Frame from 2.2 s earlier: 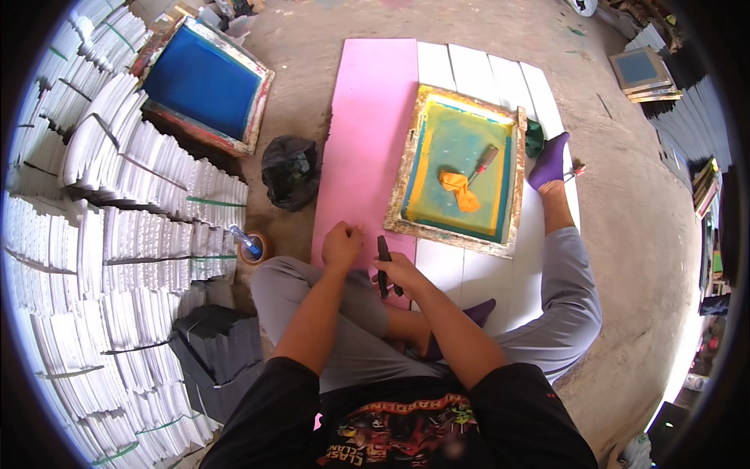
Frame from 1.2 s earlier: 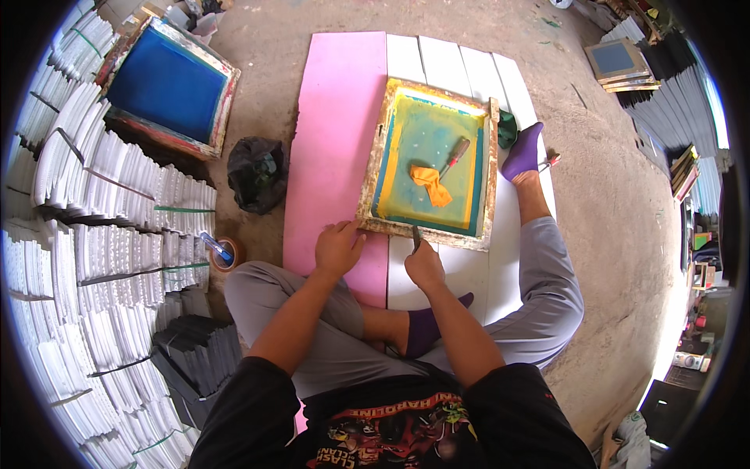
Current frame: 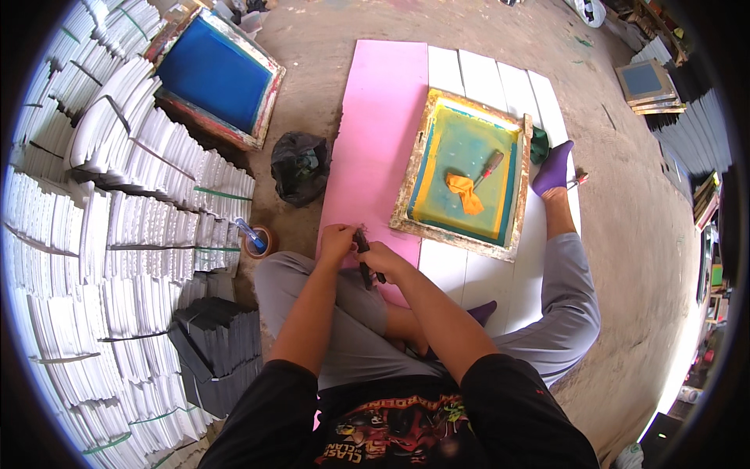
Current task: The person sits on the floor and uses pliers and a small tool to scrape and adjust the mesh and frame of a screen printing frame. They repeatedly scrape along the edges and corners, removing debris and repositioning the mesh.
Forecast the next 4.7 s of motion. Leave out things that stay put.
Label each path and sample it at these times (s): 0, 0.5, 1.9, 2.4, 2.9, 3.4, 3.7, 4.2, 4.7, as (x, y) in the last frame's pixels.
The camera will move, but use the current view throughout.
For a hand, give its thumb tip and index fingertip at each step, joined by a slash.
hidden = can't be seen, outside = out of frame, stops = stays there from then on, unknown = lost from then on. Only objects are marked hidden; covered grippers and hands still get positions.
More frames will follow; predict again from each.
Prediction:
black pliers: (364, 254) (382, 264) (456, 252) (449, 253) (391, 259) (387, 259) (430, 258) (440, 255) (444, 250)
left hand: (354, 223)/(357, 232) (362, 220)/(356, 228) (398, 237)/(396, 216) (394, 235)/(391, 215) (376, 230)/(375, 234) (359, 226)/(354, 231) (381, 229)/(376, 218) (394, 241)/(391, 225) (398, 244)/(394, 227)
right hand: (357, 257)/(358, 262) (375, 268)/(378, 272) (461, 263)/(461, 259) (446, 264)/(450, 255) (385, 268)/(385, 265) (376, 261)/(377, 260) (421, 261)/(427, 266) (437, 261)/(438, 266) (445, 260)/(447, 256)

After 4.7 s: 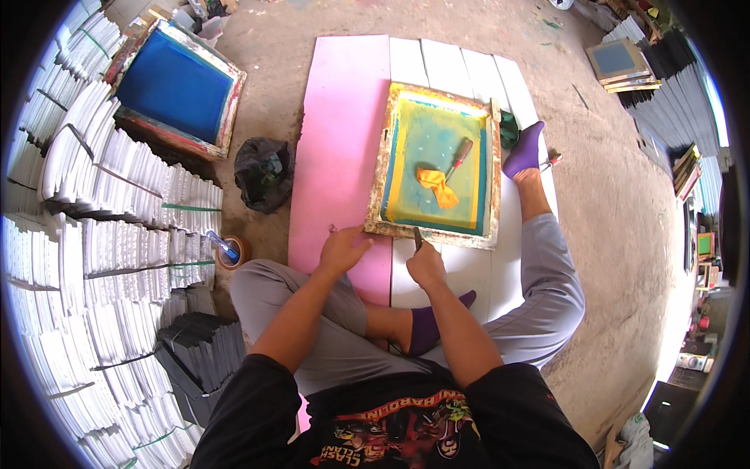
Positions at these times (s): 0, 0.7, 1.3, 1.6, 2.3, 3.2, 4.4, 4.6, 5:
black pliers: (418, 244) (363, 260) (372, 260) (405, 258) (416, 247) (379, 262) (406, 250) stops
left hand: (371, 243)/(366, 225) (355, 230)/(352, 232) (332, 227)/(328, 231) (345, 229)/(342, 223) (368, 238)/(365, 226) (366, 236)/(363, 232) unknown
right hand: (421, 254)/(422, 249) (354, 268)/(354, 264) (361, 262)/(363, 262) (394, 260)/(398, 263) (414, 258)/(415, 259) (372, 273)/(373, 268) (402, 259)/(403, 263) stops

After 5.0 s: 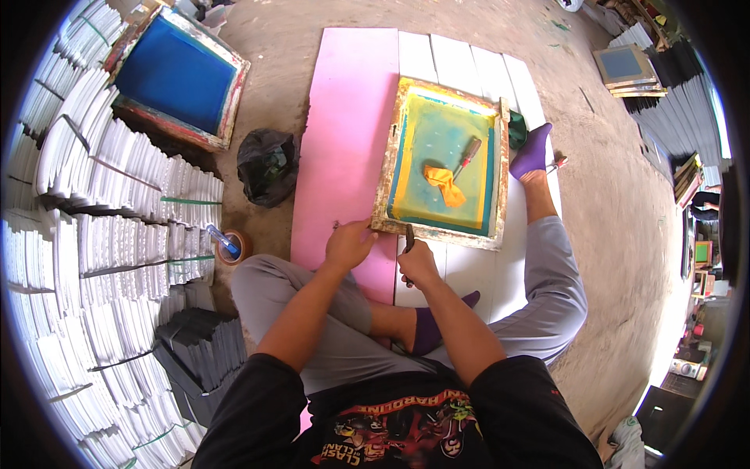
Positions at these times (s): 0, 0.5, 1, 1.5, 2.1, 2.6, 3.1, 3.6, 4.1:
black pliers: (409, 245) (396, 256) (363, 252) (406, 249) (405, 244) (404, 243) (403, 243) (404, 248) (354, 250)
left hand: (375, 235)/(369, 220) (369, 229)/(365, 221) (341, 220)/(337, 223) (367, 231)/(363, 217) (372, 234)/(370, 218) (372, 234)/(369, 219) (370, 233)/(368, 218) (371, 230)/(368, 218) (345, 219)/(344, 222)
right hand: (404, 256)/(405, 259) (385, 267)/(387, 260) (356, 256)/(353, 250) (397, 255)/(401, 255) (399, 253)/(401, 253) (404, 251)/(405, 252) (403, 253)/(403, 254) (394, 258)/(395, 255) (343, 255)/(342, 253)

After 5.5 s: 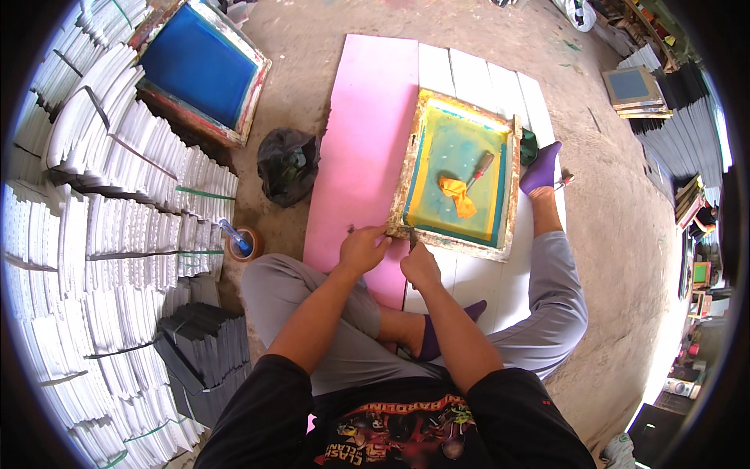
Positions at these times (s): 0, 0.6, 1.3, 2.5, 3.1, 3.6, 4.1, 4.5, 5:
black pliers: (414, 244) (411, 249) (383, 259) (407, 247) (378, 255) (398, 258) (402, 252) (406, 250) (400, 246)
left hand: (387, 240)/(385, 228) (383, 238)/(382, 228) (359, 224)/(353, 228) (382, 234)/(378, 230) (373, 227)/(371, 227) (351, 226)/(344, 229) (356, 228)/(349, 229) (364, 228)/(354, 230) (372, 227)/(363, 230)
right hand: (409, 257)/(414, 252) (404, 261)/(405, 259) (371, 258)/(374, 260) (402, 256)/(403, 255) (365, 262)/(367, 259) (386, 257)/(388, 260) (391, 253)/(393, 251) (399, 254)/(402, 251) (399, 255)/(400, 249)

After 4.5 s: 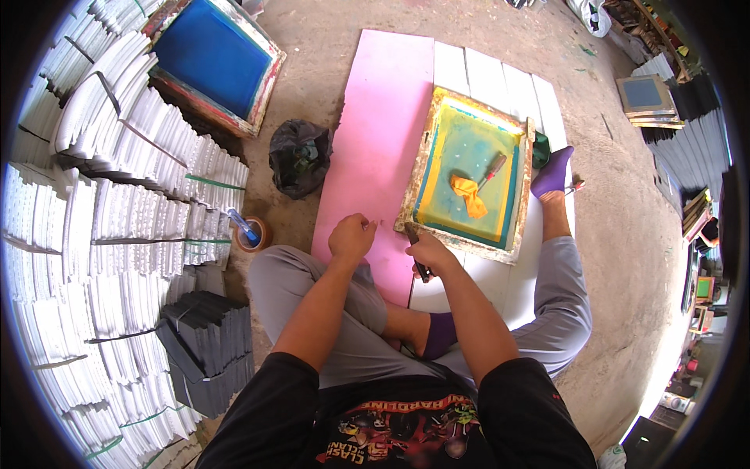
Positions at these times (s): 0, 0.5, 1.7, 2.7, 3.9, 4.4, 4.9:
black pliers: (416, 247) (410, 242) (376, 235) (451, 201) (446, 255) stops
wooden screen printing frame with yellow-green mesh: (468, 172) (468, 172) (468, 172) (468, 172) (470, 172) (468, 188) (465, 211)
left hand: (374, 223)/(365, 225) (382, 223)/(373, 225) (364, 214)/(368, 220) (390, 233)/(384, 227) (413, 222)/(393, 216) (401, 240)/(382, 233) (396, 261)/(380, 249)
right hand: (409, 251)/(412, 248) (408, 252)/(409, 246) (371, 247)/(375, 245) (446, 216)/(457, 202) (506, 208)/(515, 204) (506, 243)/(514, 241) (505, 263)/(509, 258)

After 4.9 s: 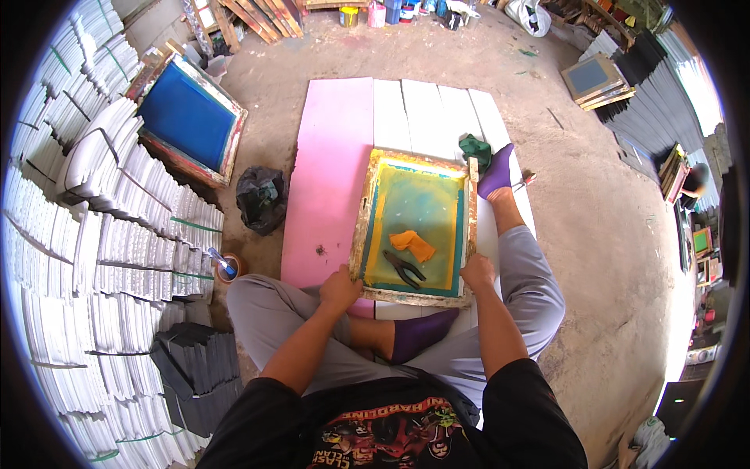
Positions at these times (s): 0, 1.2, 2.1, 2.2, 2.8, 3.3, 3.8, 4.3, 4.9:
red-handled screwdriver: hidden (378, 280) (371, 300) (372, 300) (368, 301) (366, 304) (372, 308) (377, 309) (375, 303)
left hand: (360, 281)/(345, 273) (355, 288)/(342, 283) (353, 297)/(346, 303) (353, 298)/(346, 304) (352, 303)/(346, 308) (349, 305)/(347, 311) (345, 304)/(344, 308) stops
right hand: (467, 267)/(472, 262) (375, 283)/(376, 274) (377, 308)/(371, 296) (378, 308)/(371, 296) (377, 313)/(372, 301) (375, 323)/(369, 304) (374, 314)/(368, 300) (376, 308)/(369, 298) (374, 302)/(366, 290)

